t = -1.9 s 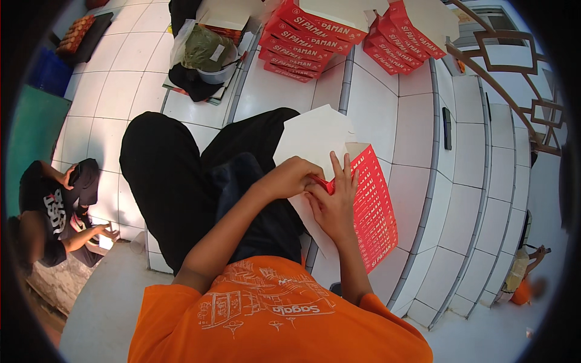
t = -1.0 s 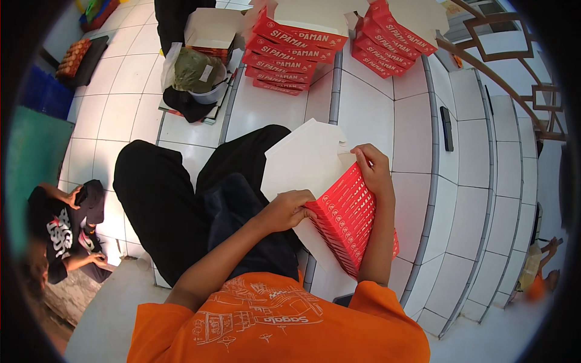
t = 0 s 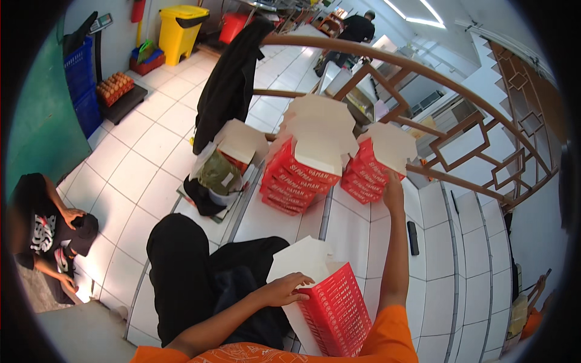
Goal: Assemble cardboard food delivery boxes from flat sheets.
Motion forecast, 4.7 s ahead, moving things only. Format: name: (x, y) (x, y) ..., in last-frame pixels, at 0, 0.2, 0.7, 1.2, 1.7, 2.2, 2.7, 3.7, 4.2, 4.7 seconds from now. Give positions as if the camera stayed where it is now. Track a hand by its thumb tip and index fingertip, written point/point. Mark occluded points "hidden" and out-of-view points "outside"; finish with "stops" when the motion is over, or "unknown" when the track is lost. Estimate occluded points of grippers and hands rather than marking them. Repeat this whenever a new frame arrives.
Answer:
long nested stack of red food boxes: (332, 307) (330, 299) (331, 292) (331, 307) (333, 302) (338, 262) (340, 262) (337, 265) (334, 279) (337, 282)
red Si Paman box with white lid: (386, 154) (393, 154) (424, 147) (312, 244) (278, 227) (284, 239) (288, 241) (295, 241) (302, 247) (302, 248)
left hand: (309, 297)/(313, 281) (312, 285)/(317, 278) (313, 275)/(321, 271) (294, 275)/(304, 271) (282, 261)/(293, 250) (274, 267)/(285, 257) (281, 271)/(293, 263) (286, 268)/(294, 256) (293, 270)/(294, 261) (296, 272)/(293, 260)
right hand: (386, 182)/(383, 172) (397, 174)/(395, 167) (425, 176)/(424, 171) (340, 272)/(338, 267) (342, 282)/(354, 271) (345, 238)/(349, 227) (344, 237)/(348, 227) (344, 240)/(348, 230) (348, 254)/(353, 245) (312, 283)/(309, 273)

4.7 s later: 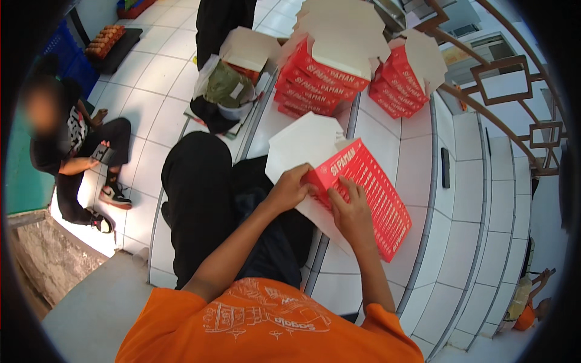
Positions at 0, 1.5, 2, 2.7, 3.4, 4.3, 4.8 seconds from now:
red Si Paman box with white lid: (323, 159) (331, 158) (334, 166) hidden hidden hidden hidden
left hand: (318, 187)/(314, 173) (307, 184)/(315, 180) (314, 190)/(322, 187) (322, 197)/(322, 190) (337, 198)/(337, 188) (349, 172)/(338, 171) (323, 177)/(322, 187)
right hand: (335, 200)/(331, 188) (316, 200)/(318, 196) (322, 199)/(323, 191) (356, 149)/(358, 151) (363, 145)/(351, 145) (359, 142)/(346, 146) (361, 147)/(348, 152)

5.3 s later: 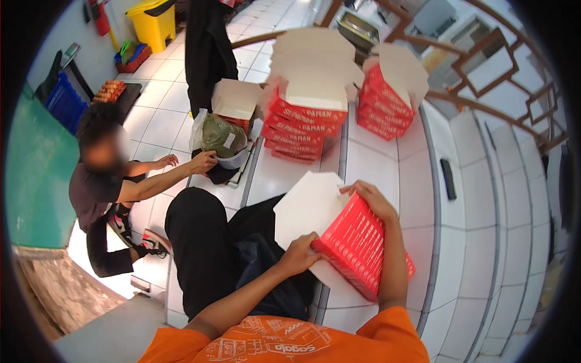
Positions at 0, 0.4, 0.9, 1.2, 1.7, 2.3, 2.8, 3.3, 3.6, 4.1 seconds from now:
long nested stack of red food boxes: (352, 240) (361, 248) (353, 243) (355, 252) (351, 258) (365, 260) (363, 266) (366, 269) (366, 266) (360, 266)
red Si Paman box with white lid: (398, 77) (398, 77) (436, 77) (345, 124) (295, 197) (315, 206) (310, 220) (312, 225) (313, 222) (312, 219)
left hand: (329, 255)/(319, 241) (327, 243)/(326, 223) (310, 236)/(316, 234) (310, 227)/(318, 233) (280, 220)/(289, 206) (302, 233)/(315, 219) (300, 239)/(313, 228) (303, 252)/(315, 242) (302, 248)/(317, 240) (311, 244)/(311, 235)
right hand: (354, 185)/(351, 195) (402, 104)/(402, 88) (421, 88)/(424, 85) (376, 157)/(371, 152) (328, 218)/(310, 208) (342, 235)/(353, 218) (332, 252)/(343, 235) (334, 252)/(344, 236) unknown

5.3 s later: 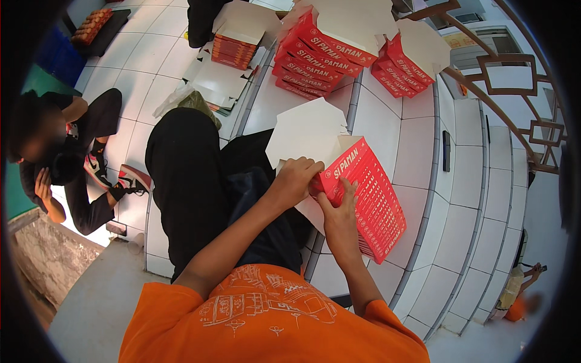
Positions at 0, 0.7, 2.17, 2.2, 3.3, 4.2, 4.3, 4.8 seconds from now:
long nested stack of red food boxes: (365, 204) (363, 201) (345, 196) (344, 197) (362, 198) (357, 201) (356, 198) (346, 203)
red Si Paman box with white lid: (418, 50) (418, 50) (418, 50) (418, 50) (434, 56) (408, 38) (312, 78) (298, 150)
left hand: (312, 177)/(320, 168) (306, 186)/(316, 183) (319, 208)/(313, 198) (318, 208)/(312, 199) (335, 178)/(332, 180) (326, 181)/(324, 180) (315, 188)/(314, 187) (285, 174)/(290, 156)
right hand: (328, 205)/(321, 192) (312, 198)/(312, 193) (347, 134)/(343, 142) (347, 132)/(343, 141) (425, 76)/(426, 57) (421, 84)/(416, 73) (369, 110)/(361, 108) (318, 154)/(306, 144)

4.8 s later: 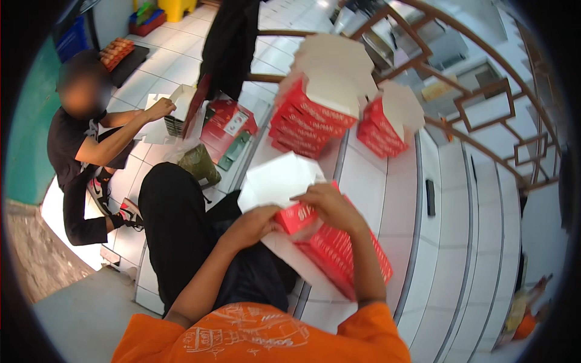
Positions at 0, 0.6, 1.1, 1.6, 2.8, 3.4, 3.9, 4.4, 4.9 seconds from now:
long nested stack of red food boxes: (334, 252) (347, 257) (342, 242) (337, 226) (334, 227) (328, 221) (348, 244) stops
red Si Paman box with white lid: (290, 195) (307, 202) (304, 209) (309, 204) (316, 207) (313, 210) (319, 201) stops
left hand: (279, 225)/(284, 210) (300, 228)/(305, 222) (316, 221)/(309, 209) (307, 216)/(308, 206) (291, 228)/(287, 218) (284, 224)/(289, 211) (286, 224)/(288, 221) (286, 226)/(290, 221) (281, 236)/(286, 227)
right hand: (310, 209)/(299, 199) (345, 227)/(344, 217) (331, 233)/(330, 219) (310, 237)/(305, 223) (288, 240)/(287, 228) (297, 237)/(288, 228) (297, 245)/(302, 244) (294, 250)/(299, 250) (294, 249)/(299, 249)

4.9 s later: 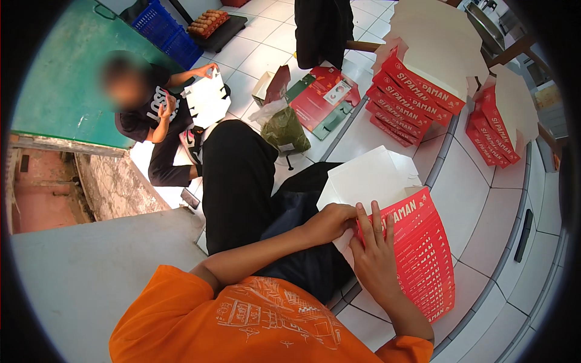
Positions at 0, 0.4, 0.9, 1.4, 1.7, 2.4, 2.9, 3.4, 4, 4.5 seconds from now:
long nested stack of red food boxes: (416, 261) (415, 256) (415, 260) (414, 254) (416, 253) (398, 257) (402, 258) (412, 253) (412, 256) (409, 262)
red Si Paman box with white lid: (507, 113) (507, 113) (507, 113) (507, 113) (507, 113) (507, 113) (507, 113) (507, 113) (519, 120) (364, 132)
left hand: (351, 222)/(360, 214) (352, 227)/(364, 213) (354, 228)/(363, 223) (338, 233)/(352, 230) (348, 242)/(360, 237) (374, 252)/(375, 240) (362, 255)/(370, 232) (378, 249)/(384, 235) (384, 240)/(394, 219) (375, 241)/(381, 237)
right hand: (357, 241)/(362, 243) (351, 243)/(355, 238) (353, 244)/(359, 242) (349, 242)/(348, 237) (350, 248)/(353, 239) (399, 189)/(408, 196) (415, 191)/(415, 198) (440, 175)/(436, 174) (520, 135)/(524, 128) (444, 182)/(427, 169)

